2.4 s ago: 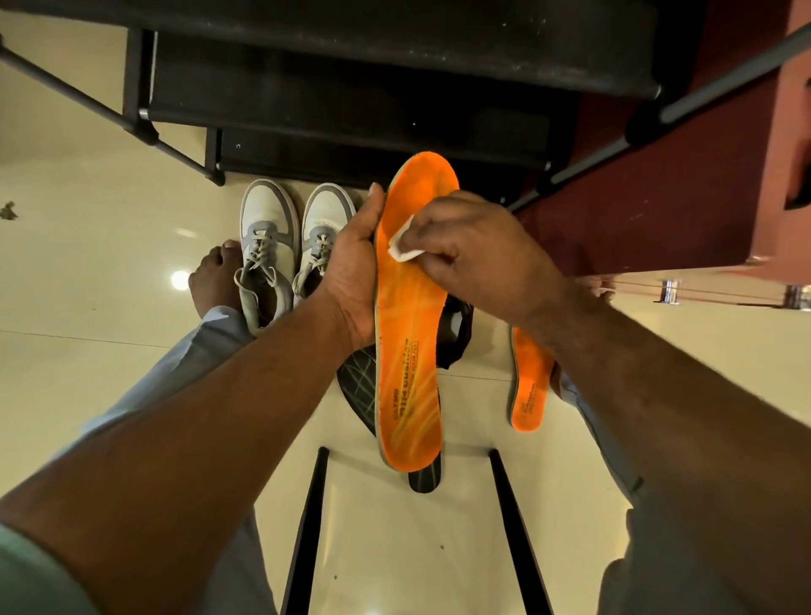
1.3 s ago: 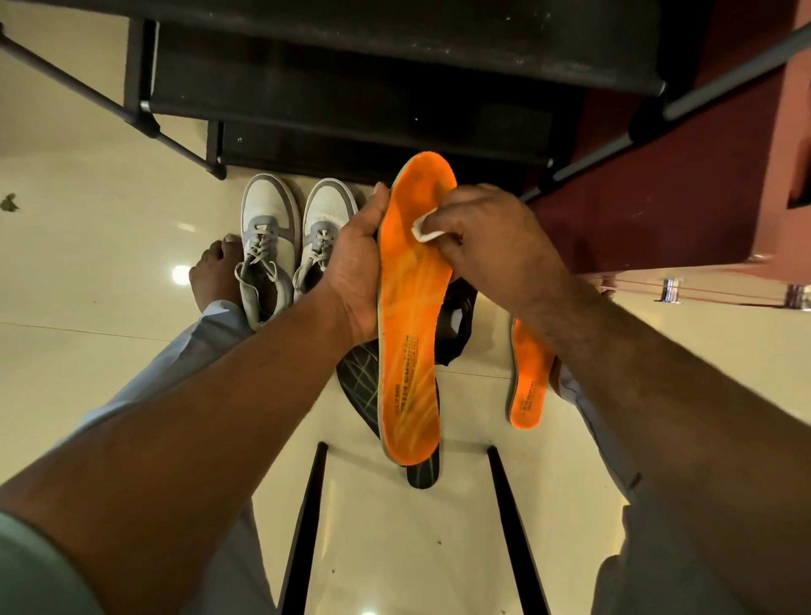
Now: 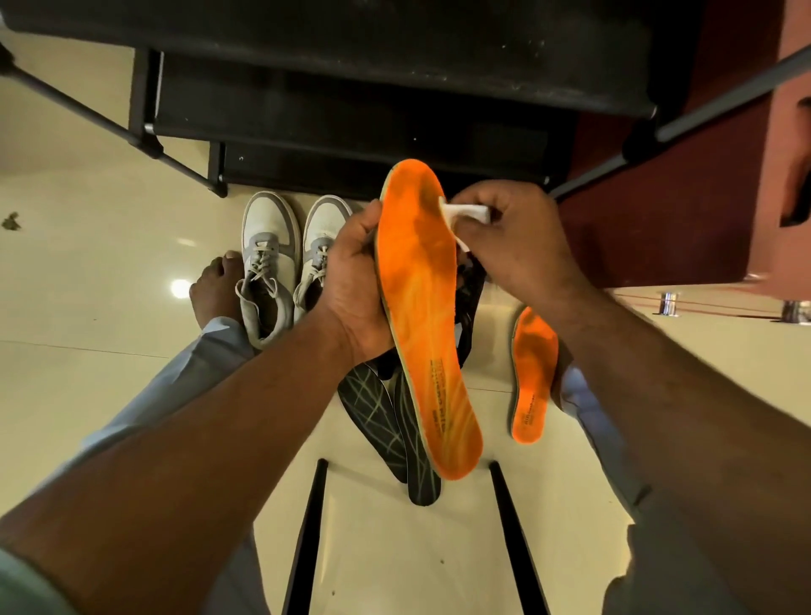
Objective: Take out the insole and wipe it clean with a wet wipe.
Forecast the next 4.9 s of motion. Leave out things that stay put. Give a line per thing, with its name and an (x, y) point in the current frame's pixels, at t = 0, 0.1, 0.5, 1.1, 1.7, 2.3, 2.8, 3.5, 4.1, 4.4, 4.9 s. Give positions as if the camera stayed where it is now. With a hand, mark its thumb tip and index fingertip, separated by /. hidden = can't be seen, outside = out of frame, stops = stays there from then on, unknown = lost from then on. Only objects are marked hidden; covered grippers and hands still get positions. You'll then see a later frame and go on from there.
orange insole: (424, 317) (428, 319) (432, 325) (427, 325) (428, 325) (415, 309) (410, 309) (407, 297) (404, 300) stops
folded white wet wipe: (461, 217) (459, 220) (451, 231) (405, 253) (434, 260) (426, 270) (395, 291) (421, 261) (414, 282) (404, 290) (399, 299)
left hand: (380, 203)/(443, 221) (386, 210)/(448, 224) (367, 200)/(450, 225) (361, 203)/(449, 226) (361, 204)/(440, 226) (337, 193)/(430, 219) (333, 193)/(430, 225) (323, 192)/(424, 217) (327, 193)/(426, 217) (326, 192)/(425, 217) (319, 195)/(422, 218)
right hand: (454, 216)/(439, 206) (454, 217)/(440, 210) (443, 221)/(435, 211) (411, 250)/(390, 246) (425, 261)/(419, 259) (421, 277)/(412, 271) (397, 293)/(391, 294) (403, 267)/(403, 263) (402, 285)/(399, 285) (397, 291)/(391, 295) (396, 295)/(387, 299)

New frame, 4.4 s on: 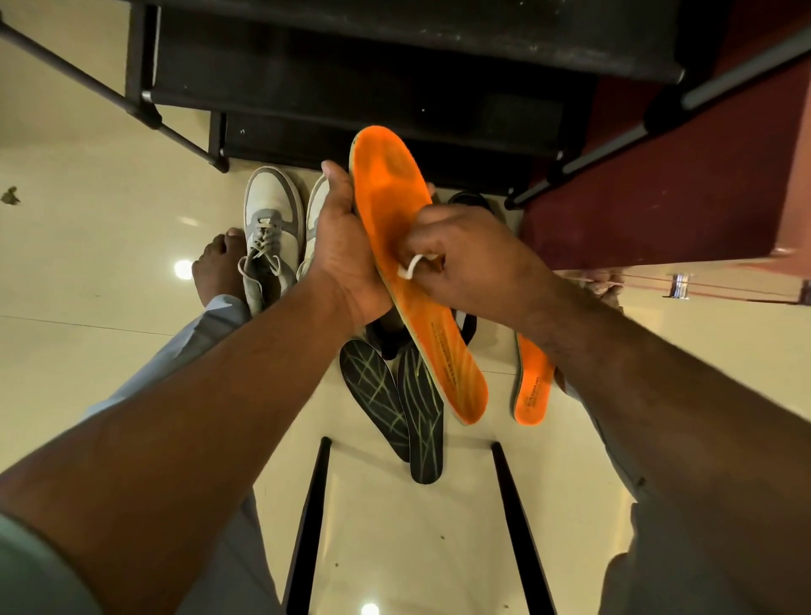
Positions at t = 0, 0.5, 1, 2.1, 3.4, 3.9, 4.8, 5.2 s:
orange insole: (409, 279) (410, 282) (416, 275) (433, 299) (433, 334) (430, 330) (437, 317) (415, 294)
folded white wet wipe: (412, 266) (406, 275) (433, 226) (448, 231) (453, 193) (447, 191) (458, 185) (427, 281)
left hand: (332, 162)/(435, 191) (325, 165)/(431, 192) (330, 162)/(432, 189) (379, 174)/(457, 197) (392, 183)/(474, 220) (380, 185)/(461, 219) (391, 181)/(473, 215) (338, 165)/(428, 192)
right hand: (404, 267)/(398, 271) (403, 271)/(394, 275) (418, 231)/(412, 221) (428, 224)/(431, 216) (452, 200)/(439, 179) (443, 204)/(431, 178) (462, 190)/(450, 173) (428, 292)/(413, 283)

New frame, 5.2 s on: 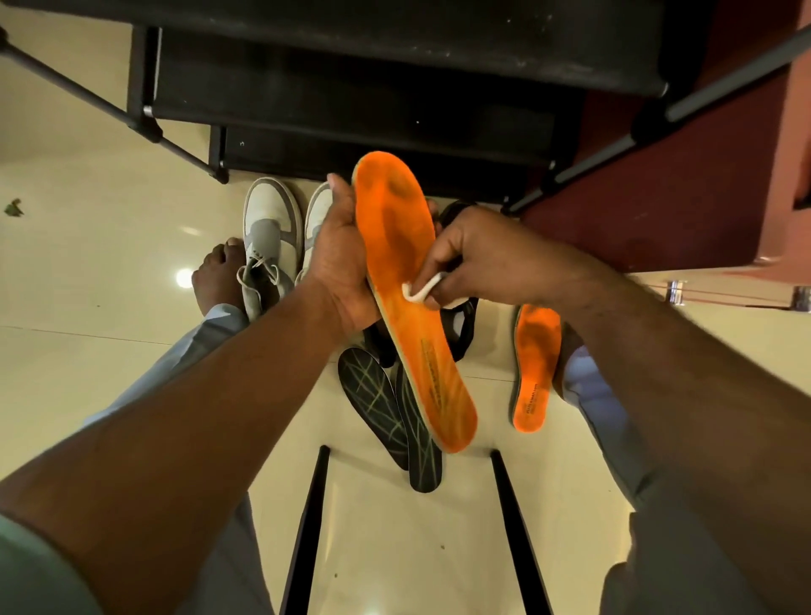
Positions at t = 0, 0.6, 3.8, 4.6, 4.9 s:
orange insole: (409, 302) (393, 278) hidden (414, 270) (405, 257)
folded white wet wipe: (421, 289) (437, 247) (411, 232) (430, 231) (404, 257)
left hand: (332, 177)/(422, 202) (323, 149)/(397, 167) unknown
right hand: (422, 301)/(406, 291) (425, 251)/(420, 233) (432, 252)/(412, 246) (453, 239)/(424, 234) (431, 268)/(400, 266)

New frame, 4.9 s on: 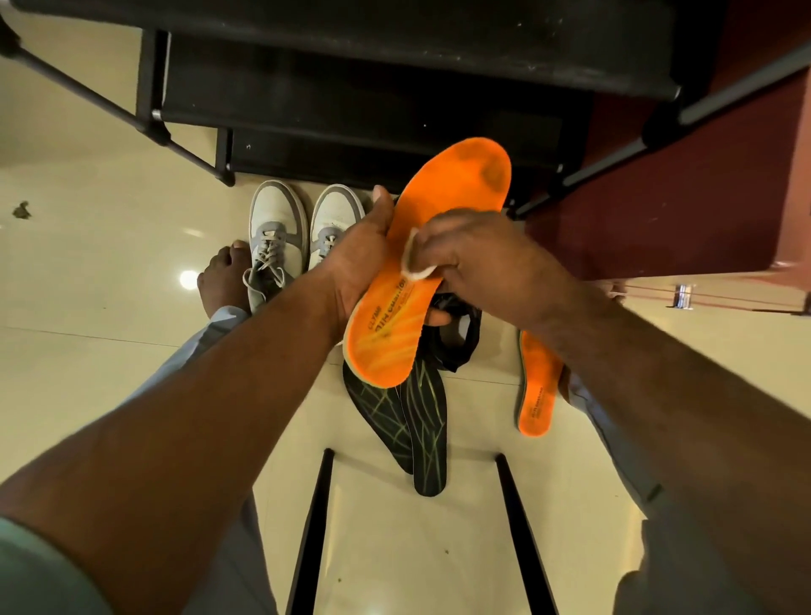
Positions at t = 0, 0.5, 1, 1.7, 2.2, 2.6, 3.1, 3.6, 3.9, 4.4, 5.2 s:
orange insole: (413, 260) (415, 264) (404, 263) (406, 258) (407, 249) (402, 254) (427, 222) (442, 228) (439, 238) (442, 237) (446, 224)
folded white wet wipe: (413, 260) (458, 248) (417, 291) (423, 270) (390, 296) (427, 242) (420, 240) (417, 232) (436, 223) (415, 249) (444, 248)
left hand: (385, 194)/(435, 239) (386, 193)/(433, 237) (379, 205)/(407, 240) (378, 203)/(417, 241) (376, 194)/(418, 231) (386, 187)/(430, 227) (395, 184)/(443, 215) (406, 199)/(463, 226) (408, 204)/(463, 229) (404, 207)/(460, 238) (407, 202)/(452, 218)
right hand: (440, 271)/(409, 269) (478, 242)/(445, 241) (440, 293)/(414, 294) (441, 272)/(416, 269) (410, 310)/(389, 307) (448, 263)/(427, 252) (438, 247)/(413, 235) (434, 242)/(414, 226) (440, 224)/(429, 211) (410, 249)/(400, 243) (431, 245)/(423, 234)

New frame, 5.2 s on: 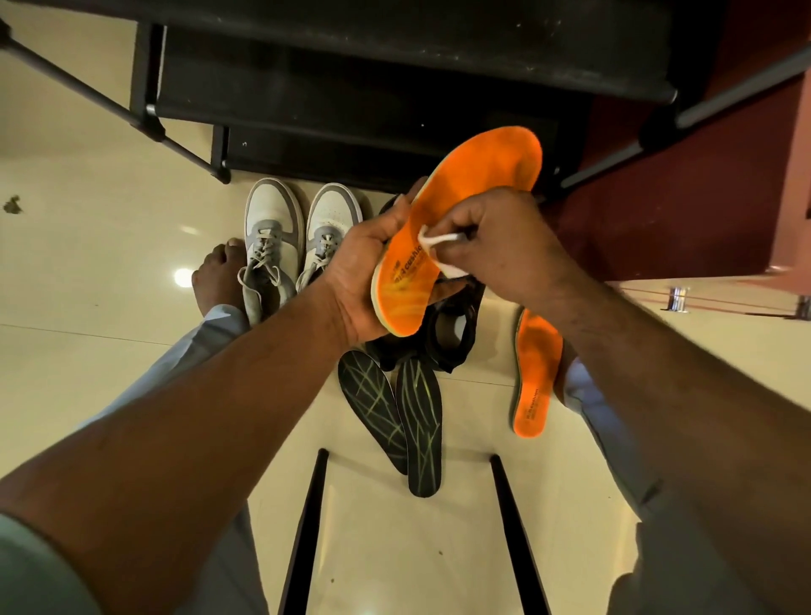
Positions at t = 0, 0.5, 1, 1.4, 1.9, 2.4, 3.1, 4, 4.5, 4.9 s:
orange insole: (442, 224) (412, 217) (415, 210) (406, 201) (406, 209) (395, 212) (414, 214) (428, 220) (403, 194) (400, 192)
folded white wet wipe: (440, 249) (414, 287) (424, 262) (421, 284) (410, 267) (405, 290) (412, 298) (477, 173) (404, 243) (389, 277)
left hand: (403, 202)/(448, 218) (380, 191)/(432, 198) (379, 191)/(409, 191) (373, 184)/(398, 177) (370, 189)/(426, 198) (357, 189)/(429, 201) (384, 191)/(448, 213) (388, 194)/(443, 212) (361, 176)/(421, 194) (358, 172)/(424, 198)
right hand: (427, 246)/(419, 235) (393, 287)/(392, 276) (401, 260)/(404, 250) (398, 288)/(401, 270) (388, 270)/(393, 254) (385, 290)/(388, 276) (392, 302)/(392, 286) (472, 163)/(471, 149) (416, 245)/(401, 233) (393, 284)/(382, 271)

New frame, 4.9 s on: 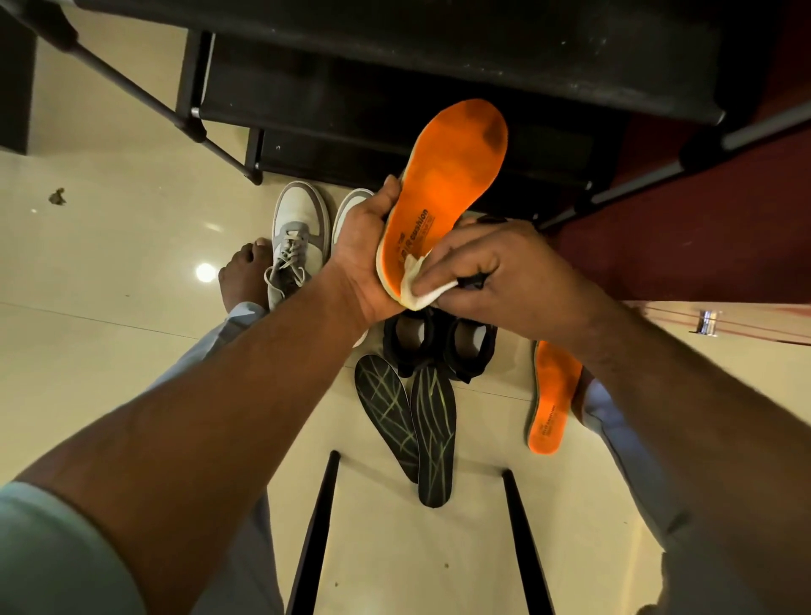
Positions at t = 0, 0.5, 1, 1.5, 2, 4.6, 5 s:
orange insole: (435, 202) (453, 219) (448, 231) (455, 234) (469, 248) hidden hidden
folded white wet wipe: (421, 285) (457, 259) (413, 302) (430, 277) (442, 251) (412, 279) (417, 296)
left hand: (395, 181)/(458, 209) (418, 194)/(467, 220) (428, 200)/(481, 240) (433, 206)/(484, 244) (445, 217)/(495, 245) unknown
right hand: (425, 292)/(414, 279) (452, 272)/(441, 260) (415, 303)/(401, 293) (432, 288)/(417, 279) (441, 264)/(432, 256) (417, 288)/(403, 277) (415, 296)/(403, 295)

